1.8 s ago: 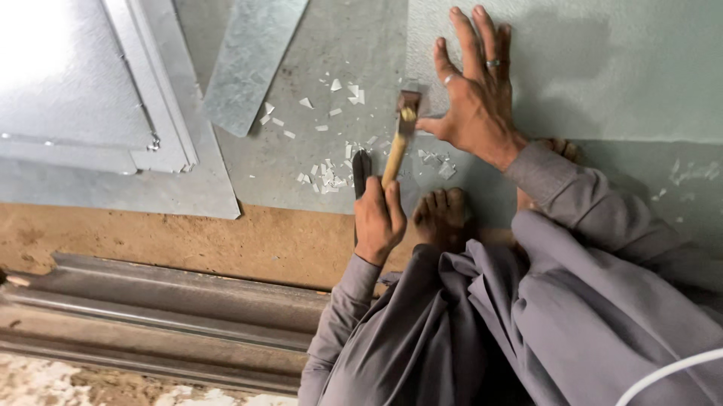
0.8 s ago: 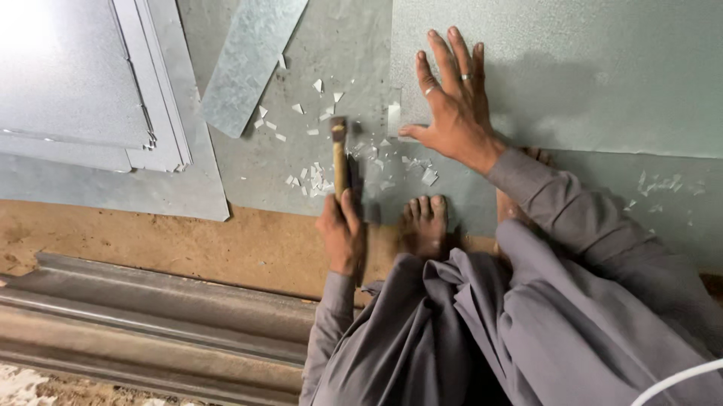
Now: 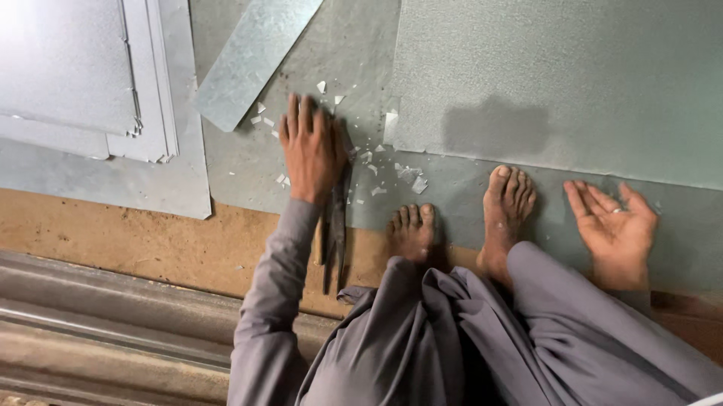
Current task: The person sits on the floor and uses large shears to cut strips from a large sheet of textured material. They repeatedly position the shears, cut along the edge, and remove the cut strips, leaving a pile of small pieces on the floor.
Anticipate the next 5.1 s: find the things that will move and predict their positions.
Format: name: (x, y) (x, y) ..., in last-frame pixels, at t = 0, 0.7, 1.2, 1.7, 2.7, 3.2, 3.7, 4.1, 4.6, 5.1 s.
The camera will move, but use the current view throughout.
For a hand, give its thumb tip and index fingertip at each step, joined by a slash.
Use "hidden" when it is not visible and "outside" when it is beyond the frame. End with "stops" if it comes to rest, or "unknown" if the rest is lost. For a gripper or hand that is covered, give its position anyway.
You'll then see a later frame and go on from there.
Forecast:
large textured metal sheet: (559, 85) (554, 51) (517, 27) (564, 16) outside (562, 42) (566, 19) outside outside outside
long galvanized metal strip: (258, 59) (258, 59) (258, 59) outside outside (483, 31) (492, 23) outside outside outside
left hand: (339, 122)/(321, 102) (361, 106)/(356, 108) (288, 35)/(278, 29) (292, 69)/(242, 48) (426, 71)/(417, 68) (315, 50)/(319, 61) (309, 39)/(306, 67) (285, 38)/(286, 63) outside/(246, 17) (403, 67)/(368, 34)
right hand: (625, 187)/(595, 188) (586, 156)/(583, 156) (520, 123)/(511, 126) (500, 229)/(486, 217) outside outside/(722, 189) (722, 186)/outside (696, 199)/outside (662, 169)/(700, 144) (686, 146)/(705, 127)

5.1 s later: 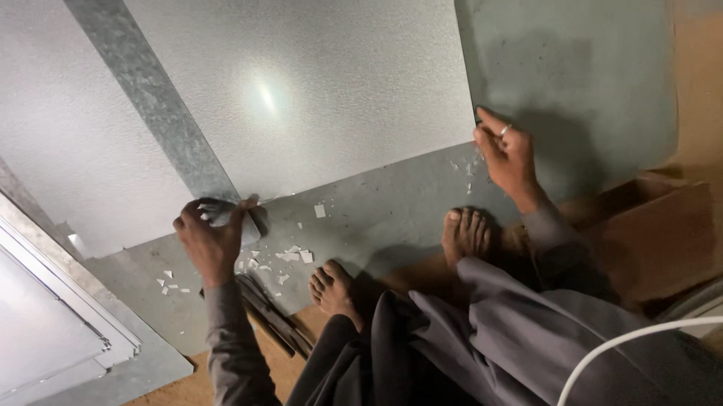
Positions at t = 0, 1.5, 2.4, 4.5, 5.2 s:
large textured metal sheet: (249, 96) (236, 104) (229, 114) (211, 105) (216, 100)
long galvanized metal strip: (156, 107) (295, 89) (407, 72) (434, 88) (391, 74)
left hand: (242, 208)/(199, 208) (331, 144)/(323, 148) (432, 149)/(422, 87) (421, 145)/(422, 150) (426, 187)/(400, 109)
right hand: (476, 132)/(482, 108) (451, 134)/(454, 117) (445, 136)/(447, 107) outside (454, 137)/(453, 117)

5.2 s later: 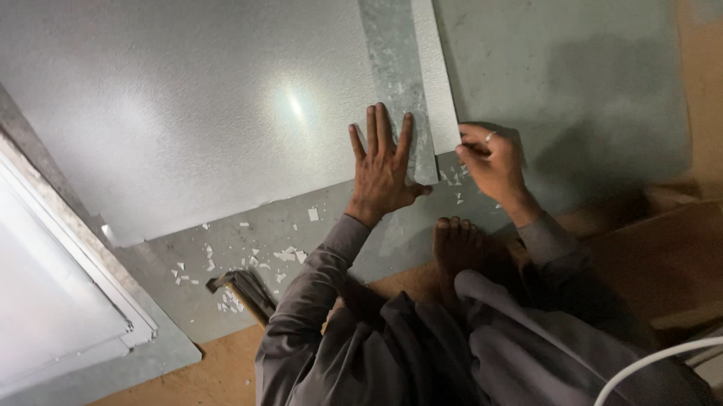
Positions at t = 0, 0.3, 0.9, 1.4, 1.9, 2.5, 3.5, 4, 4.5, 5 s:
large metal shears: (262, 298) (262, 298) (262, 298) (262, 298) (262, 298) (262, 298) (262, 298) (262, 298) (262, 298) (283, 318)
large textured metal sheet: (226, 101) (233, 109) (242, 118) (238, 121) (239, 131) (248, 141) (278, 118) (287, 117) (285, 127) (301, 142)
long galvanized metal strip: (398, 79) (413, 80) (416, 83) (413, 80) (414, 85) (417, 89) (425, 48) (436, 60) (371, 118) (374, 122)
left hand: (431, 194)/(406, 114) (443, 168)/(415, 91) (455, 160)/(422, 85) (455, 161)/(421, 87) (453, 157)/(420, 85) (450, 159)/(419, 83) (283, 216)/(290, 217) (266, 227)/(264, 236) (205, 202)/(200, 207) (303, 345)/(289, 343)
right hand: (461, 145)/(461, 124) (457, 154)/(456, 124) (455, 153)/(456, 128) (456, 152)/(456, 128) (438, 147)/(455, 143) (434, 145)/(464, 142) (452, 162)/(474, 163) (456, 181)/(475, 179) (368, 207)/(374, 208) (367, 206)/(375, 207)

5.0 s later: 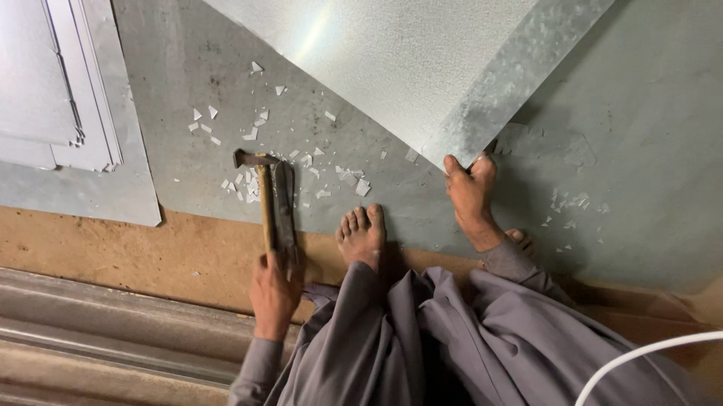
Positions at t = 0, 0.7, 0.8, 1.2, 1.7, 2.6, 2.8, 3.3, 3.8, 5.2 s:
large metal shears: (287, 226) (307, 243) (343, 249) (395, 210) (404, 196) (408, 191) (409, 188) (405, 195) (417, 186) (416, 180)
large textured metal sheet: (412, 56) (450, 86) (456, 91) (460, 99) (455, 94) (452, 98) stops
long galvanized metal strip: (517, 79) (527, 92) (526, 97) (518, 106) (515, 99) (510, 104) (511, 105) (509, 110) (511, 112) (505, 105)
left hand: (295, 262)/(281, 253) (305, 303)/(314, 289) (324, 308)/(331, 295) (377, 276)/(377, 263) (369, 267)/(373, 265) (374, 255)/(372, 242) (377, 256)/(369, 242) (364, 263)/(360, 250) (387, 241)/(371, 220) (386, 247)/(365, 212)
right hand: (446, 157)/(454, 162) (458, 163)/(466, 161) (463, 165)/(470, 163) (462, 165)/(468, 169) (460, 165)/(466, 169) (458, 164)/(463, 169) (460, 164)/(465, 168) (469, 153)/(467, 151) (484, 150)/(461, 147) (464, 156)/(458, 146)

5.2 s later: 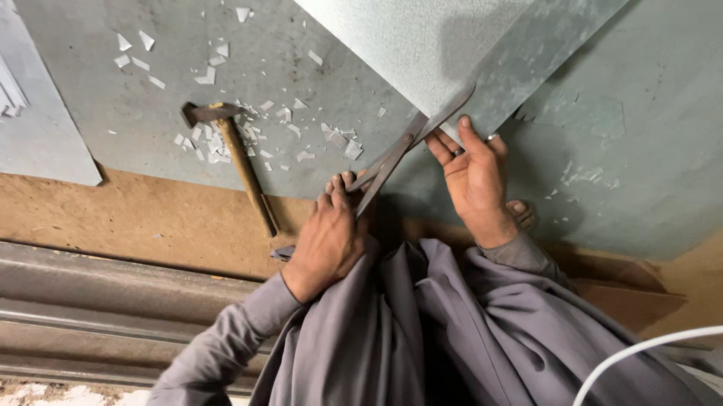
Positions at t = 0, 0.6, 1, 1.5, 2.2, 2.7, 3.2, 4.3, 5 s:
large metal shears: (404, 144) (407, 140) (390, 151) (382, 126) (381, 128) (377, 169) (372, 168) (382, 160) (301, 194)
large textured metal sheet: (461, 51) (461, 50) (463, 50) (451, 47) (453, 46) (456, 55) (447, 56) (463, 16) (419, 30)
long galvanized metal strip: (529, 62) (531, 68) (534, 66) (523, 59) (530, 58) (516, 72) (490, 74) (525, 43) (456, 45)
left hand: (363, 222)/(341, 179) (359, 212)/(343, 173) (335, 224)/(313, 185) (289, 156)/(280, 157) (287, 150)/(278, 153) (339, 245)/(323, 232) (376, 258)/(341, 215) (382, 235)/(351, 198) (283, 246)/(273, 243)
right hand: (467, 123)/(460, 109) (466, 120)/(462, 115) (470, 120)/(459, 109) (463, 125)/(458, 111) (466, 122)/(458, 113) (452, 122)/(455, 109) (417, 138)/(416, 114) (423, 126)/(437, 115) (402, 140)/(401, 131)

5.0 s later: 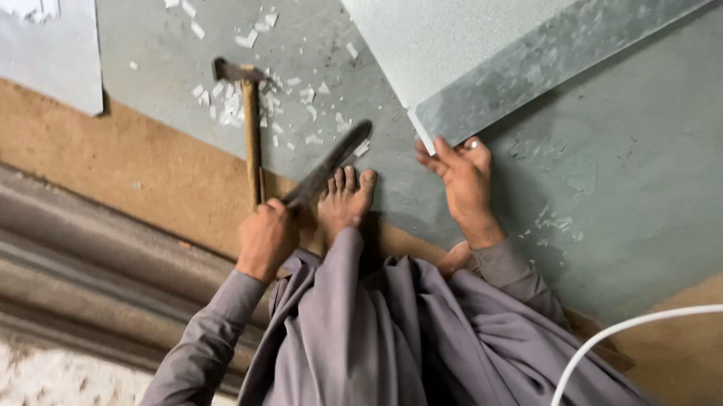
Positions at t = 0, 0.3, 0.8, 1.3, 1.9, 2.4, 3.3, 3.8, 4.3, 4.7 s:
large metal shears: (322, 173) (304, 192) (275, 223) (275, 223) (302, 169) (310, 164) (357, 155) stops
large textured metal sheet: (491, 51) (473, 57) (461, 54) (452, 49) (444, 65) (439, 66) (426, 76) (431, 78) stops
long galvanized metal strip: (548, 62) (523, 75) (510, 80) (476, 86) stops
left hand: (290, 218)/(281, 213) (379, 139)/(389, 123) (394, 116)/(398, 109) (372, 137)/(383, 123) (273, 231)/(277, 212) (248, 224)/(260, 217) (272, 195)/(293, 181) (281, 185)/(291, 176) (296, 184)/(288, 163) (302, 184)/(288, 175)
right hand: (442, 143)/(440, 136) (441, 145)/(438, 154) (445, 152)/(430, 153) (443, 165)/(434, 165) (440, 142)/(443, 142) (428, 145)/(433, 139) (423, 152)/(418, 144) (430, 148)/(427, 144) stops

